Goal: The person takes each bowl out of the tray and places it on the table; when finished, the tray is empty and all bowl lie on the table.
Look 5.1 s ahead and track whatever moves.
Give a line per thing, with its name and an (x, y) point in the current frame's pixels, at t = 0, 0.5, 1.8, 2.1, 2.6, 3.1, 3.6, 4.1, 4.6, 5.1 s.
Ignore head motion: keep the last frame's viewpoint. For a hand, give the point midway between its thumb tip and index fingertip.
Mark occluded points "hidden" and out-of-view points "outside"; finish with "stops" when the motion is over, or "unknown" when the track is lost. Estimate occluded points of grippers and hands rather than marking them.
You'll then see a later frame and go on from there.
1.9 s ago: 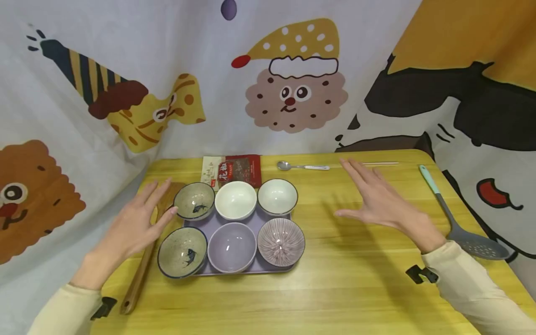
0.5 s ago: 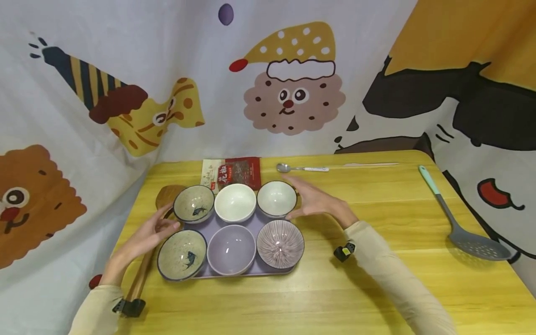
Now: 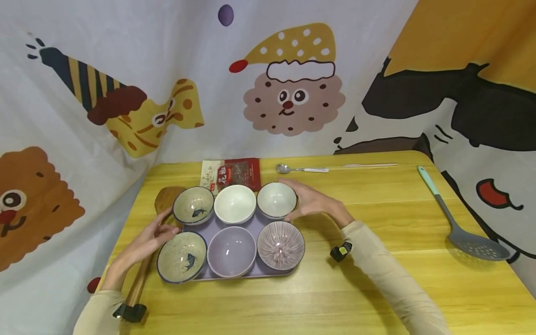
white bowl with dark rim: (276, 201) (279, 199) (336, 173) (355, 169) (382, 167) (402, 165) (411, 170) stops
right hand: (282, 201) (285, 199) (341, 175) (361, 172) (388, 168) (408, 165) (418, 170) (419, 171) (422, 165) (386, 168)

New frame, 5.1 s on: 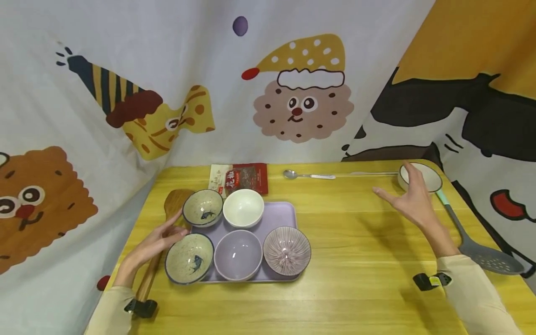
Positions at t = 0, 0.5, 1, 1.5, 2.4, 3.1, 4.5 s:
pink striped bowl: (287, 251) (287, 251) (287, 251) (287, 251) (307, 241) (342, 229) (425, 211)
right hand: (394, 175) (332, 216) (299, 249) (292, 253) (309, 244) (346, 233) (432, 215)

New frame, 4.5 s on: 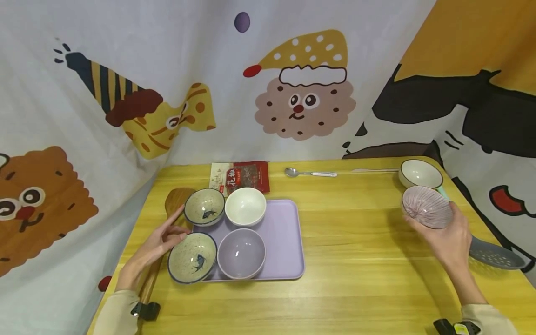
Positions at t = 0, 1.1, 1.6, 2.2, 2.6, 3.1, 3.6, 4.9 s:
pink striped bowl: (427, 207) (436, 211) stops
plain white bowl: (245, 207) (245, 207) (245, 207) (245, 207) (245, 207) (245, 207) (245, 207) (260, 196)
right hand: (434, 211) (447, 214) (434, 197) (387, 186) (339, 181) (287, 189) (261, 205) (266, 197)

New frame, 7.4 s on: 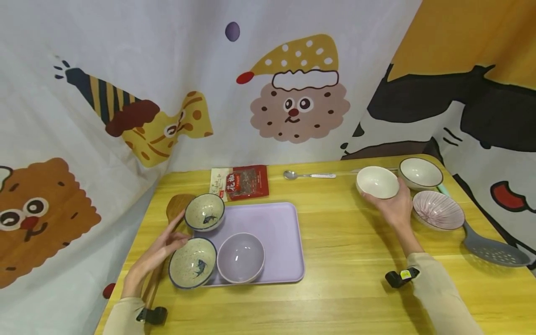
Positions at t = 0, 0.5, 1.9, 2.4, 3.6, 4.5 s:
purple bowl: (240, 259) (240, 259) (240, 259) (240, 259) (241, 258) (252, 252)
right hand: (384, 185) (385, 182) (308, 203) (270, 234) (247, 258) (259, 254)

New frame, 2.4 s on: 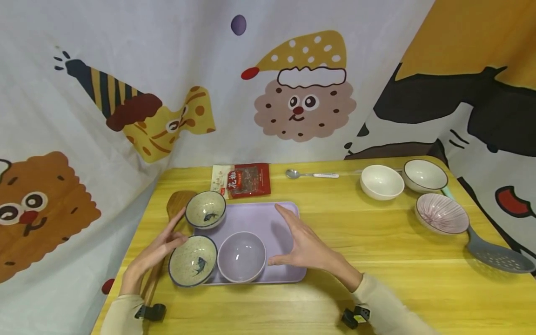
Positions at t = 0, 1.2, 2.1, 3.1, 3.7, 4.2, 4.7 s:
purple bowl: (242, 257) (242, 257) (254, 252) (327, 221) (376, 222) (396, 225) (398, 223)
right hand: (273, 234) (248, 258) (260, 254) (334, 226) (384, 228) (405, 230) (408, 226)

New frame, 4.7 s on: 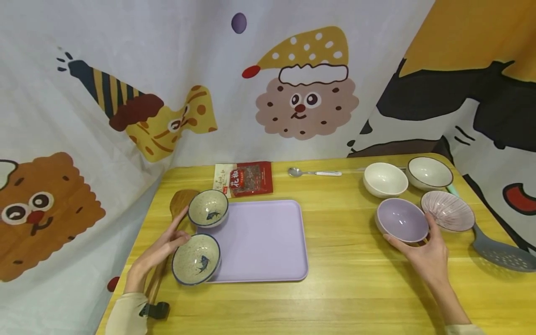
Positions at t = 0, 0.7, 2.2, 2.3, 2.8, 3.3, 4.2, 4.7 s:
beige fish-pattern bowl: (209, 209) (209, 209) (209, 209) (209, 209) (209, 209) (207, 208) (238, 189) (274, 186)
left hand: (188, 221) (188, 221) (188, 221) (187, 221) (188, 221) (188, 219) (199, 221) (200, 221)
right hand: (412, 224) (413, 221) (257, 189) (250, 190) (224, 204) (212, 208) (245, 190) (280, 187)

